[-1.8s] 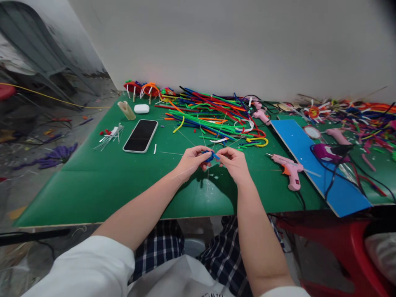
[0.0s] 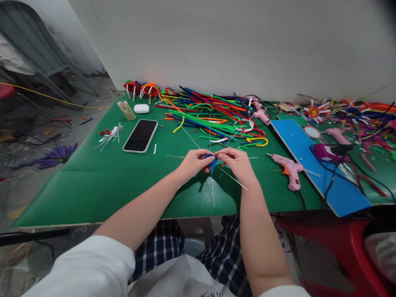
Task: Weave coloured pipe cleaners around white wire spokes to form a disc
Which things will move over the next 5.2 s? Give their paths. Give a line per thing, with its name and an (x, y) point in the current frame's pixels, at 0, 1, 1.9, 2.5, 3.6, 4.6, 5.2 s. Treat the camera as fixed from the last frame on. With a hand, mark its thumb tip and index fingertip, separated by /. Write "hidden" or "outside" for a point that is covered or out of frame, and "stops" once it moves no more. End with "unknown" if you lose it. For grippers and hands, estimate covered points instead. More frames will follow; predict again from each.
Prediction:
right hand: (221, 155)/(216, 154) (216, 156)/(215, 157) (215, 157)/(214, 155) (216, 155)/(216, 152) (213, 156)/(213, 155) (220, 155)/(223, 148) (223, 157)/(213, 153)

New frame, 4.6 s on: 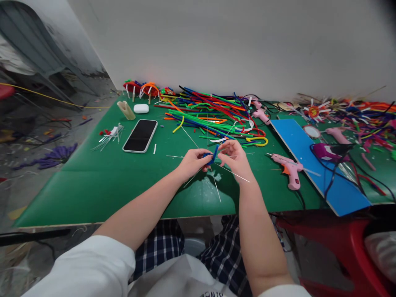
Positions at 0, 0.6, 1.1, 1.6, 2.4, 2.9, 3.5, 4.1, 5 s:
blue and green pipe cleaner disc with white wire spokes: (209, 158) (211, 162) (211, 162) (210, 161) (207, 154) (205, 152) (204, 151) (205, 150) (214, 153)
left hand: (215, 156)/(214, 156) (216, 162)/(216, 162) (215, 161)/(215, 162) (216, 159)/(215, 160) (212, 152)/(210, 151) (210, 150)/(208, 149) (208, 147)/(205, 147) (210, 150)/(208, 148) (205, 159)/(215, 145)
right hand: (220, 155)/(223, 148) (223, 157)/(212, 153) (223, 155)/(214, 145) (223, 151)/(222, 152) (215, 155)/(213, 150) (214, 155)/(211, 154) (209, 157)/(208, 153) (211, 153)/(210, 152) (221, 152)/(220, 152)

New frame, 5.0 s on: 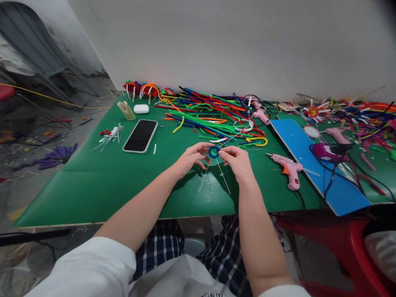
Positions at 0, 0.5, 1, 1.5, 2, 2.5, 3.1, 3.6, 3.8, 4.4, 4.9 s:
blue and green pipe cleaner disc with white wire spokes: (213, 153) (208, 155) (205, 153) (204, 152) (206, 154) (208, 156) (208, 156) (209, 157) (210, 159) (210, 161) (209, 157)
left hand: (205, 159)/(215, 145) (213, 155)/(213, 152) (211, 152)/(209, 149) (208, 149)/(207, 148) (211, 153)/(210, 151) (213, 154)/(212, 153) (213, 155)/(212, 154) (214, 157)/(213, 155) (215, 158)/(215, 158) (216, 160)/(216, 162) (214, 155)/(214, 156)
right hand: (221, 152)/(220, 152) (214, 156)/(214, 157) (217, 156)/(212, 155) (216, 159)/(211, 153) (216, 158)/(213, 156) (214, 157)/(214, 158) (214, 156)/(214, 159) (220, 155)/(216, 154) (219, 154)/(215, 155) (217, 155)/(216, 158) (218, 153)/(215, 154)

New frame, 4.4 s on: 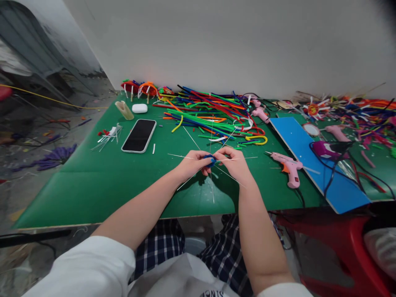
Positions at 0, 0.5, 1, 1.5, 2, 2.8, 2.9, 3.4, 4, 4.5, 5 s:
left hand: (215, 160)/(216, 161) (213, 155)/(214, 155) (213, 152)/(213, 153) (214, 156)/(211, 156) (213, 157)/(212, 156) (214, 157)/(212, 157) (214, 157)/(212, 157) (213, 159)/(212, 160) (213, 158)/(212, 160) (212, 154)/(212, 156) (212, 154)/(211, 152)
right hand: (217, 154)/(215, 157) (218, 152)/(215, 153) (215, 155)/(214, 154) (213, 157)/(214, 158) (212, 159)/(212, 158) (216, 152)/(217, 152) (217, 153)/(216, 148) (223, 151)/(214, 145) (216, 157)/(215, 155) stops

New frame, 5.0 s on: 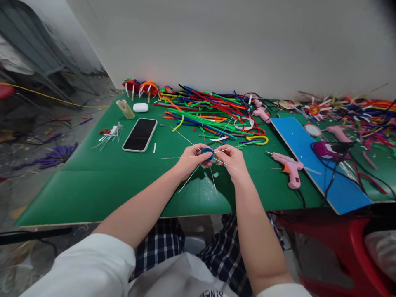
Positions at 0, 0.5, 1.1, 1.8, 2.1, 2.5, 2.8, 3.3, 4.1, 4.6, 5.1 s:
left hand: (213, 154)/(212, 151) (208, 148)/(206, 146) (207, 146)/(205, 146) (211, 160)/(214, 145) (208, 154)/(213, 148) (210, 151)/(209, 150) (211, 151)/(210, 150) (210, 151)/(208, 148) (214, 155)/(211, 152) stops

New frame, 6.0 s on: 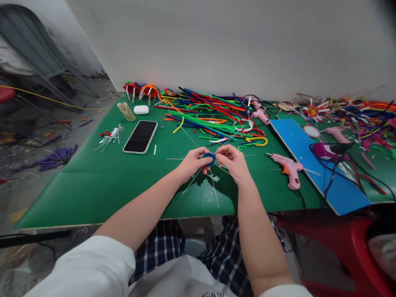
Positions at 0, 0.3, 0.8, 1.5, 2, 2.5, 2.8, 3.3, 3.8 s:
blue and green pipe cleaner disc with white wire spokes: (209, 158) (210, 161) (207, 158) (205, 152) (203, 150) (205, 151) (206, 153) (205, 152) (209, 158)
left hand: (215, 159)/(211, 158) (214, 161)/(212, 161) (212, 159)/(211, 158) (209, 152)/(206, 149) (208, 149)/(206, 147) (209, 151)/(209, 150) (211, 152)/(210, 150) (211, 152)/(210, 149) (215, 158)/(215, 154)

